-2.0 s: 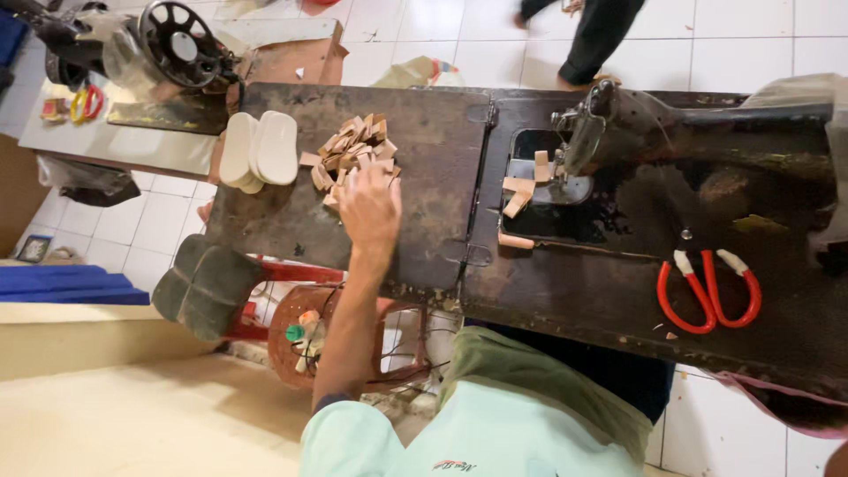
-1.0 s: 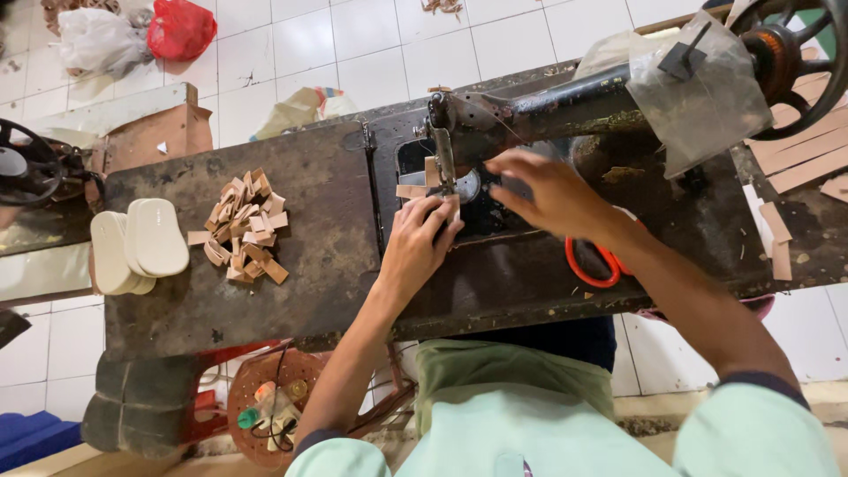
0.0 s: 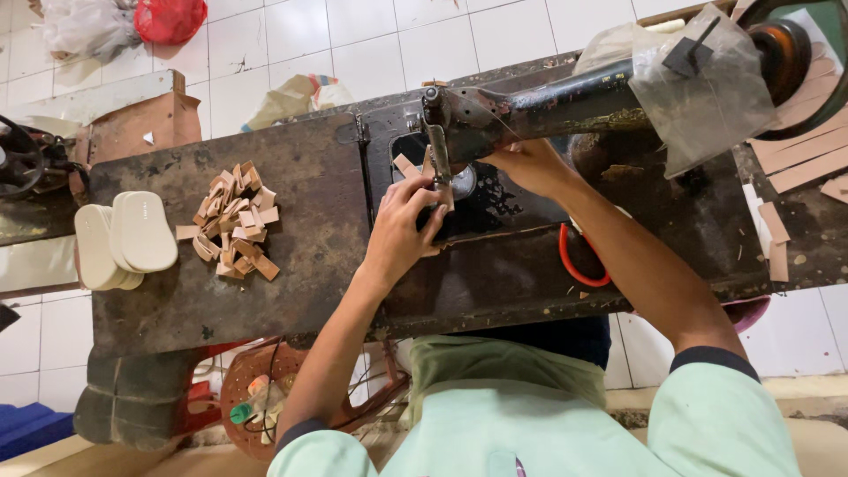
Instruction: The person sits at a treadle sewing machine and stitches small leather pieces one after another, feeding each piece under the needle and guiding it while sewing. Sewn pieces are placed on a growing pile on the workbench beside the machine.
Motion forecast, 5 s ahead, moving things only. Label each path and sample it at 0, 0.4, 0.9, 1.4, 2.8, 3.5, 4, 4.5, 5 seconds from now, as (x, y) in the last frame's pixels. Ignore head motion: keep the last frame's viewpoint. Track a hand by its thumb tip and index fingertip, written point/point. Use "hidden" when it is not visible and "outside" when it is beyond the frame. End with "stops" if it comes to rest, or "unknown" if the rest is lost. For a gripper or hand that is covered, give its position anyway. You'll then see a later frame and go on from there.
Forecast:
black spoked sewing machine handwheel: (796, 64) (796, 64) (796, 64) (796, 64) (796, 64) (788, 45) (795, 53) stops
small folded tan leather piece: (445, 196) (443, 190) (442, 183) (442, 181) (452, 184) (455, 178) (445, 182) hidden hidden
left hand: (442, 211)/(435, 198) (440, 202)/(431, 186) (438, 197)/(428, 184) (439, 195)/(427, 185) (444, 207)/(445, 191) (445, 203)/(442, 188) (443, 203)/(434, 190) (456, 187)/(451, 175) (456, 189)/(446, 175)
right hand: (467, 151)/(466, 132) (466, 154)/(472, 159) (466, 151)/(466, 151) (462, 150)/(464, 97) (464, 145)/(467, 141) (813, 16)/(809, 7) (759, 144)/(752, 149) (480, 110)/(474, 70) (476, 130)/(467, 103)

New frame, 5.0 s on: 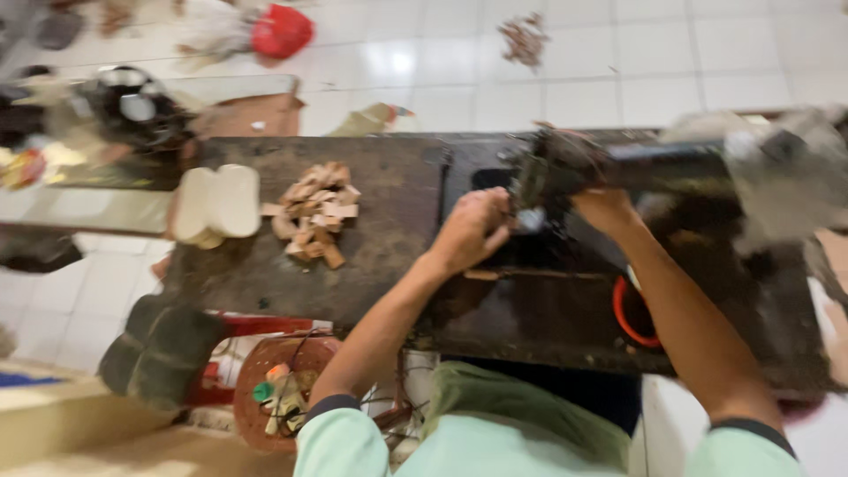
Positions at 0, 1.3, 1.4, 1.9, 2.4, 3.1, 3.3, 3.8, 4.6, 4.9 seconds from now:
small folded tan leather piece: hidden hidden hidden hidden (337, 192) (442, 220) (510, 249) (501, 229) stops
left hand: (509, 229)/(503, 213) (459, 210)/(446, 188) (406, 209)/(398, 189) (351, 192)/(346, 186) (342, 203)/(337, 194) (448, 229)/(448, 213) (499, 245)/(501, 238) (505, 252)/(500, 232) (499, 248)/(498, 236) (496, 249)/(495, 235)

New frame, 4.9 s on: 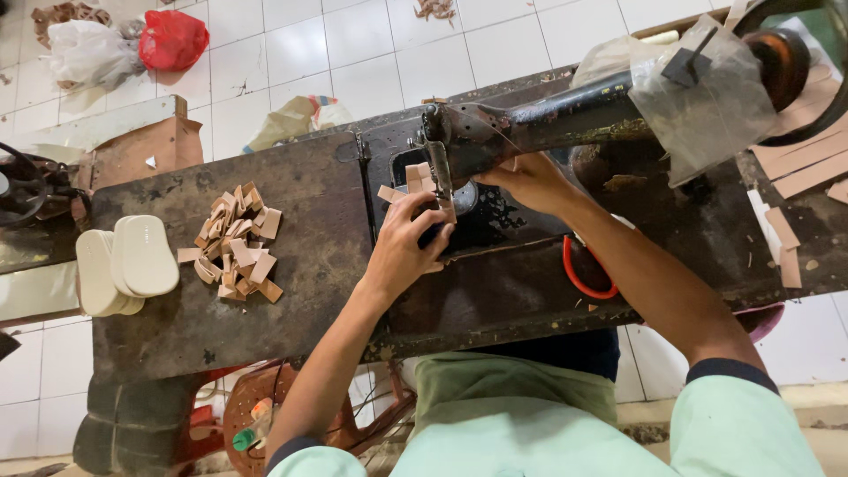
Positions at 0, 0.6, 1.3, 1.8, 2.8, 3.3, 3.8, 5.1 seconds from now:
black spoked sewing machine handwheel: (791, 68) (791, 68) (791, 68) (791, 68) (791, 68) (791, 68) (776, 54) (792, 68)
left hand: (448, 229)/(443, 216) (440, 221)/(429, 200) (442, 218)/(432, 199) (447, 218)/(433, 200) (445, 224)/(444, 205) (447, 224)/(444, 203) (446, 218)/(441, 203) (442, 209)/(427, 196)
right hand: (472, 176)/(466, 162) (470, 179)/(463, 173) (471, 178)/(464, 168) (471, 179)/(460, 161) (477, 168)/(474, 112) (654, 161)/(644, 142) (815, 16)/(815, 0) (541, 215)/(527, 203)

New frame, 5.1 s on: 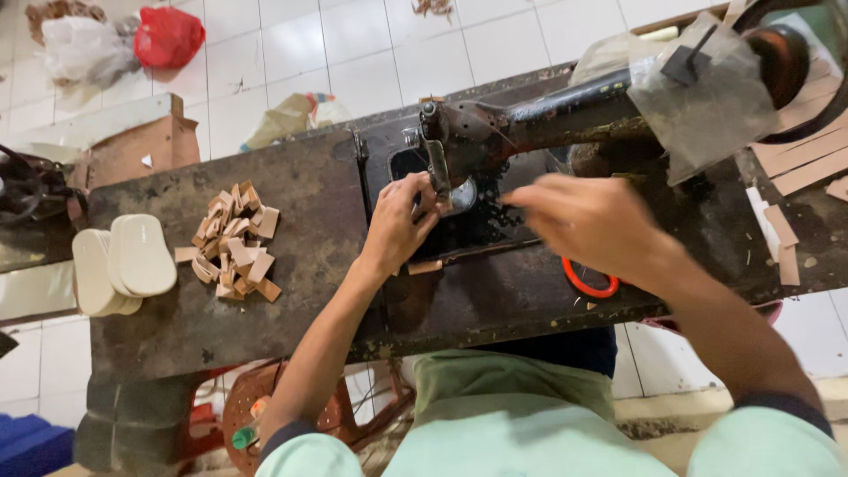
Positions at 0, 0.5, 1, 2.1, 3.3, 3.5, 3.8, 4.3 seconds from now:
black spoked sewing machine handwheel: (791, 65) (770, 60) hidden (790, 63) stops
chain of stitched tan leather pieces: hidden (401, 250) (399, 188) stops
small folded tan leather piece: (441, 203) (445, 191) (449, 179) hidden hidden hidden hidden hidden
small folded tan leather piece: hidden hidden (288, 208) (446, 203) (440, 200) (441, 198) (442, 197) (453, 196)
left hand: (440, 207)/(425, 194) (437, 199)/(426, 168) (294, 212)/(280, 200) (456, 223)/(442, 207) (441, 214)/(437, 204) (440, 211)/(436, 205) (441, 209)/(438, 204) (446, 217)/(442, 202)
right hand: (539, 213)/(525, 201) (794, 58)/(804, 40) (616, 186)/(617, 168) (476, 161)/(476, 133) (464, 165)/(465, 160) (465, 167)/(464, 163) (469, 165)/(466, 157) (461, 166)/(460, 87)

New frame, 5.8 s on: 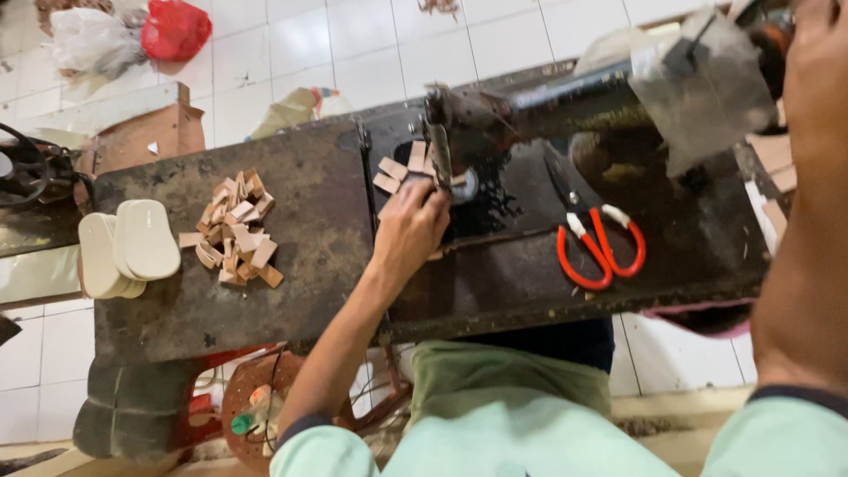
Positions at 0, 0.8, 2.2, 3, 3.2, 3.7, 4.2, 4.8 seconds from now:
black spoked sewing machine handwheel: (775, 49) (790, 61) stops
left hand: (446, 209)/(444, 196) (442, 205)/(430, 194) (370, 180)/(351, 161) (436, 201)/(437, 185) (444, 205)/(442, 189) (449, 214)/(442, 199) (447, 212)/(439, 197) (442, 206)/(430, 187)
right hand: (811, 6)/(811, 1) (458, 126)/(449, 72) (674, 116)/(687, 92) (516, 212)/(522, 182) (520, 217)/(524, 186) (465, 148)/(466, 77) (471, 156)/(474, 157) (464, 156)/(469, 162)

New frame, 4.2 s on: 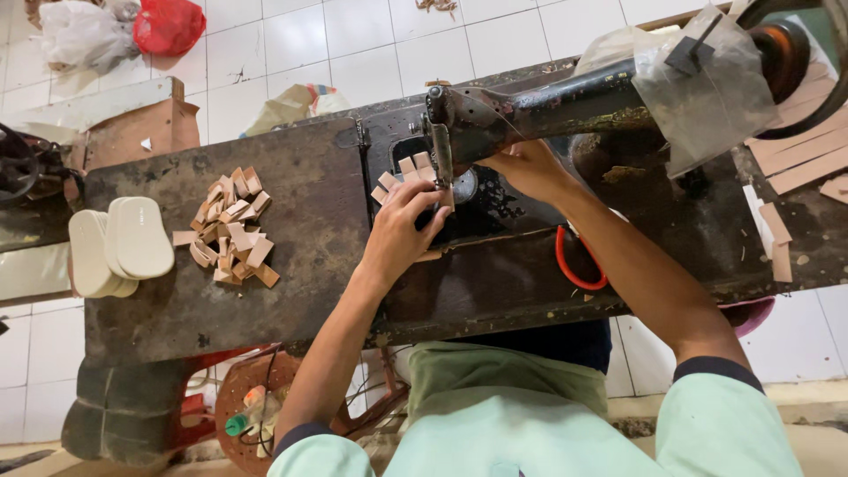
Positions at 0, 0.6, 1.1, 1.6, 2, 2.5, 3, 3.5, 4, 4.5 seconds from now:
black spoked sewing machine handwheel: (792, 60) (792, 60) (792, 60) (792, 60) (792, 60) (792, 60) (778, 57) (775, 69) (789, 66) (789, 66)
chain of stitched tan leather pieces: (395, 178) (395, 178) (395, 178) (395, 178) (395, 178) (395, 178) (395, 178) (395, 178) (395, 178) (376, 189)
small folded tan leather piece: (447, 199) (442, 196) (442, 192) (442, 192) (448, 191) (452, 190) (454, 184) (452, 182) (447, 186) (441, 194)
left hand: (446, 211)/(437, 196) (440, 205)/(429, 187) (439, 201)/(429, 186) (443, 203)/(428, 188) (445, 206)/(432, 192) (444, 215)/(443, 195) (445, 210)/(442, 191) (437, 209)/(432, 195) (437, 208)/(429, 194) (440, 196)/(425, 176)
right hand: (470, 156)/(472, 157) (462, 156)/(467, 161) (462, 157)/(463, 158) (462, 156)/(464, 158) (462, 155)/(467, 76) (480, 176)/(480, 166) (800, 48)/(796, 43) (794, 35)/(790, 40) (498, 181)/(501, 170) (460, 144)/(452, 87)

